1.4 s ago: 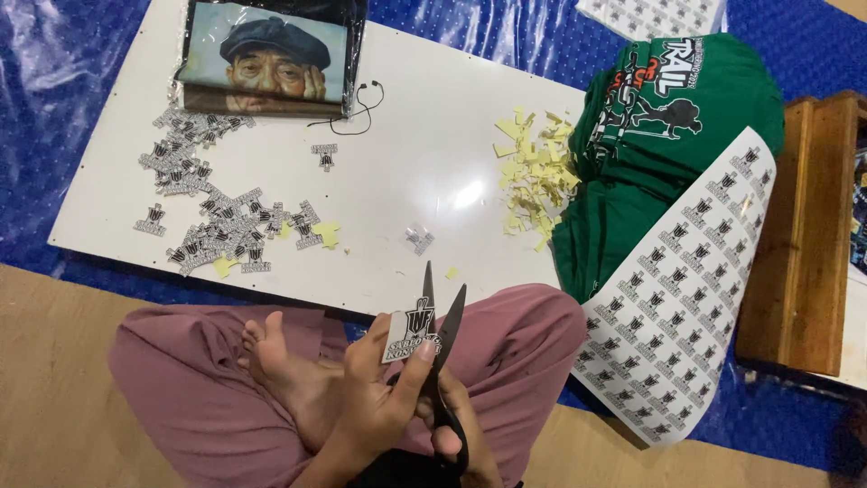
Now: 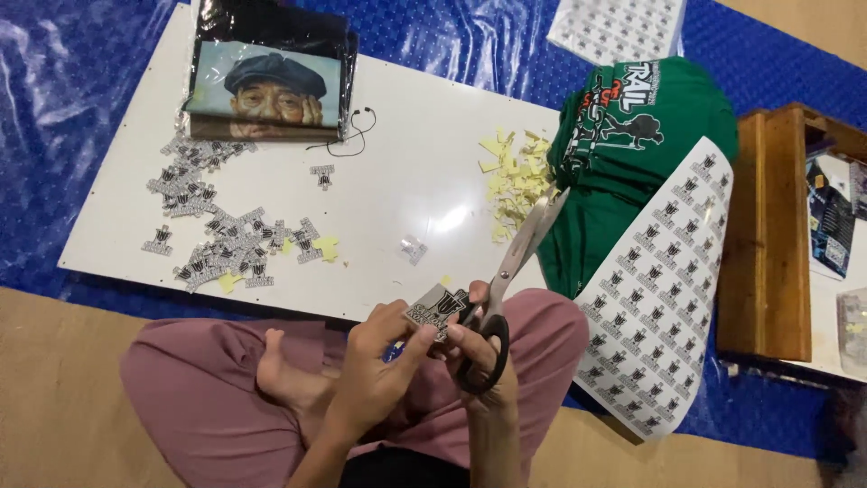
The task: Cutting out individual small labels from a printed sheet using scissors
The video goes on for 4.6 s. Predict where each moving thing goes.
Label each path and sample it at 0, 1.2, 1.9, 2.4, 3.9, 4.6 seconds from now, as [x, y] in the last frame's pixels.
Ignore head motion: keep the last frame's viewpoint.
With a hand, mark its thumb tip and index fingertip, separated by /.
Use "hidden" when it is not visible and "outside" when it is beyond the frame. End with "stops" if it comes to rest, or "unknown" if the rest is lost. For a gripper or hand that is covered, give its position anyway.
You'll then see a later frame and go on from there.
black-handled scissors: [497, 290] [499, 301] [512, 313] [509, 301] [429, 357] [429, 361]
small black-and-white printed label: [438, 310] [432, 316] [446, 309] [426, 312] [419, 315] [417, 320]
left hand: [433, 329]/[432, 342] [420, 316]/[415, 335] [435, 320]/[426, 327] [414, 316]/[408, 335] [407, 329]/[395, 344] [410, 335]/[396, 337]
right hand: [451, 326]/[472, 305] [441, 326]/[466, 311] [451, 321]/[476, 315] [446, 328]/[471, 317] [458, 429]/[398, 338] [458, 426]/[397, 354]

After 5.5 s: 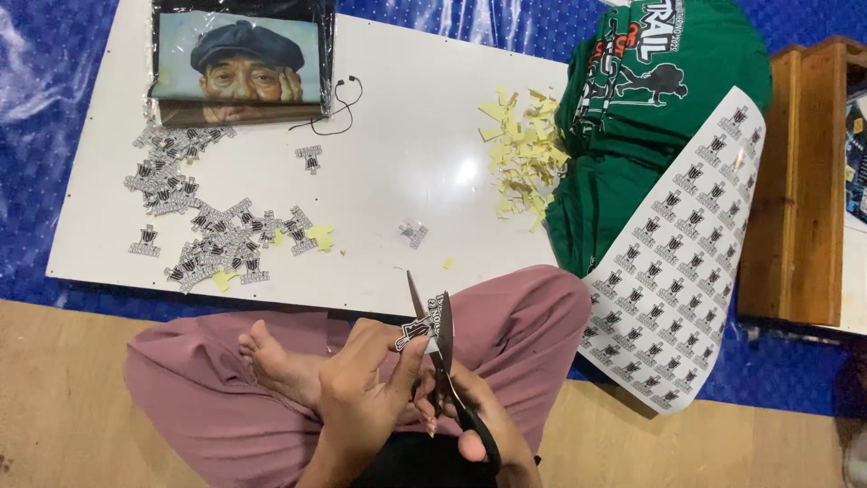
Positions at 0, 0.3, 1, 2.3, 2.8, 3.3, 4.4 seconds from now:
black-handled scissors: [442, 366] [443, 366] [442, 368] [509, 303] [504, 292] [505, 293] [441, 384]
small black-and-white printed label: [425, 324] [427, 324] [424, 326] [437, 314] [382, 297] [413, 326] [409, 359]
left hand: [419, 343]/[409, 349] [420, 343]/[412, 349] [421, 344]/[414, 349] [440, 313]/[448, 335] [383, 305]/[395, 322] [419, 328]/[425, 354] [418, 358]/[418, 367]
right hand: [480, 446]/[405, 370] [481, 446]/[409, 376] [476, 447]/[411, 380] [443, 334]/[475, 321] [451, 314]/[477, 301] [440, 325]/[473, 305] [464, 474]/[408, 350]

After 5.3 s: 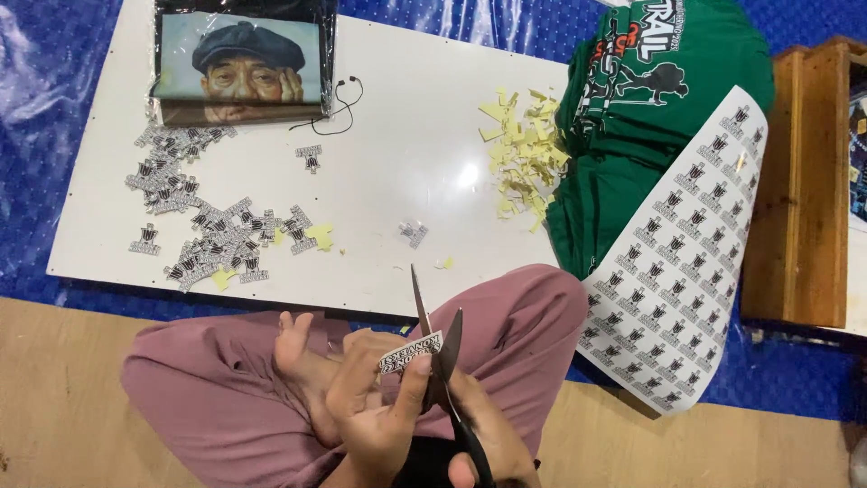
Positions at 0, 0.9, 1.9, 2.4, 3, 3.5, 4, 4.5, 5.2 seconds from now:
small black-and-white printed label: [412, 358] [414, 358] [422, 383] [427, 379] [429, 381] [437, 377] [423, 377] [414, 375] [407, 373]
left hand: [422, 355]/[421, 361] [425, 353]/[422, 363] [424, 369]/[423, 393] [426, 371]/[416, 404] [424, 375]/[428, 399] [430, 372]/[434, 398] [422, 369]/[416, 398] [415, 367]/[415, 389] [409, 361]/[406, 377]
right hand: [467, 472]/[408, 353] [465, 460]/[409, 351] [466, 449]/[407, 371] [394, 342]/[388, 327] [433, 385]/[434, 370] [461, 432]/[452, 420] [451, 413]/[435, 402] [469, 416]/[439, 397] [440, 407]/[407, 371]

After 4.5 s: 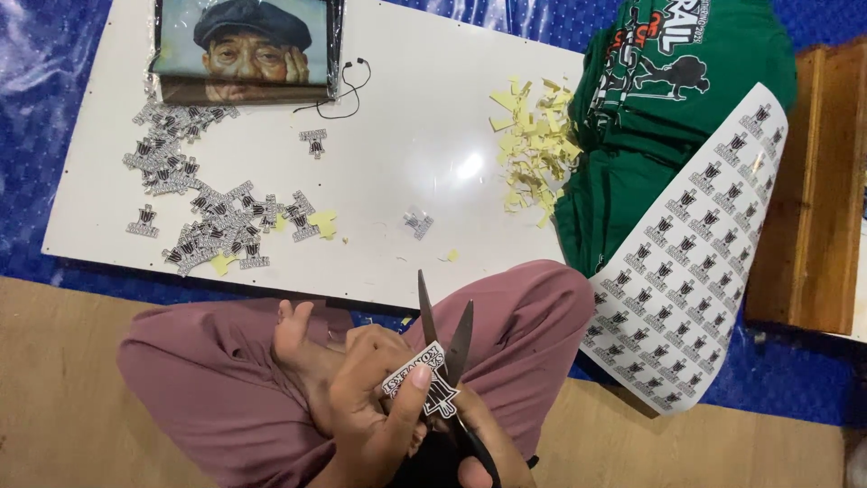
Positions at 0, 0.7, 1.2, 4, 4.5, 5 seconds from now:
small black-and-white printed label: [421, 377] [414, 375] [425, 371] [415, 358] stops
left hand: [423, 368]/[422, 390] [417, 362]/[412, 377] [428, 362]/[415, 394] [422, 357]/[422, 375] [417, 352]/[415, 381] [421, 352]/[405, 382]
right hand: [473, 416]/[442, 395] [446, 409]/[412, 369] [438, 386]/[430, 370] [463, 415]/[435, 385] [456, 394]/[442, 386] [451, 418]/[433, 399]

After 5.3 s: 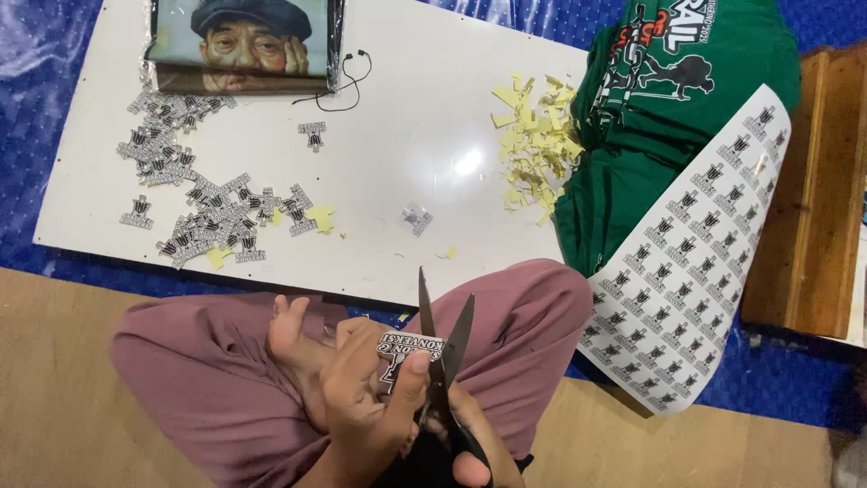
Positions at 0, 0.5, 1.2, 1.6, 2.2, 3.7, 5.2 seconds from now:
black-handled scissors: [443, 373] [446, 378] [448, 373] [451, 370] [453, 371] [451, 373] [435, 328]
small black-and-white printed label: [409, 352] [408, 352] [415, 355] [424, 370] [432, 378] [423, 375] [408, 300]
left hand: [418, 350]/[405, 378] [414, 354]/[398, 381] [426, 355]/[405, 381] [434, 360]/[415, 387] [438, 368]/[422, 403] [430, 364]/[406, 395] [413, 297]/[405, 335]
right hand: [462, 414]/[422, 370] [475, 432]/[417, 368] [473, 420]/[429, 372] [473, 448]/[426, 368] [467, 443]/[426, 387] [475, 427]/[420, 385] [468, 410]/[404, 311]

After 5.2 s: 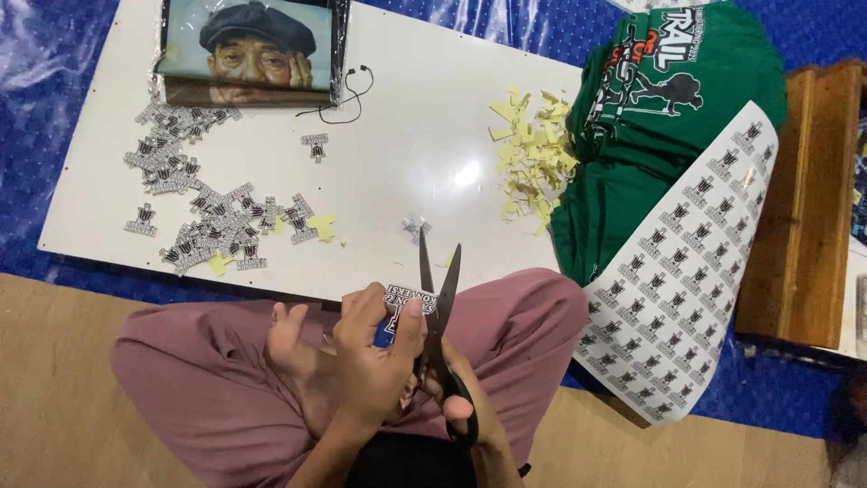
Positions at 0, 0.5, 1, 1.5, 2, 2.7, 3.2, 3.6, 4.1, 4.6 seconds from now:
black-handled scissors: [435, 332] [440, 327] [441, 330] [439, 333] [443, 336] [434, 349] [455, 335] [494, 290] [427, 354] [433, 352]
small black-and-white printed label: [409, 304] [413, 303] [415, 311] [418, 318] [424, 326] [403, 312] [403, 306] [429, 312] [385, 305] [400, 320]
left hand: [414, 301]/[405, 338] [421, 301]/[393, 337] [423, 309]/[400, 341] [425, 317]/[409, 344] [431, 322]/[411, 351] [401, 312]/[392, 335] [406, 306]/[406, 309] [434, 320]/[433, 326] [391, 317]/[375, 309] [408, 325]/[409, 338]
right hand: [467, 410]/[405, 317] [468, 408]/[408, 311] [467, 417]/[406, 315] [464, 423]/[404, 315] [469, 422]/[412, 326] [463, 430]/[405, 373] [469, 413]/[420, 333] [439, 321]/[459, 302] [429, 441]/[403, 339] [444, 452]/[409, 332]

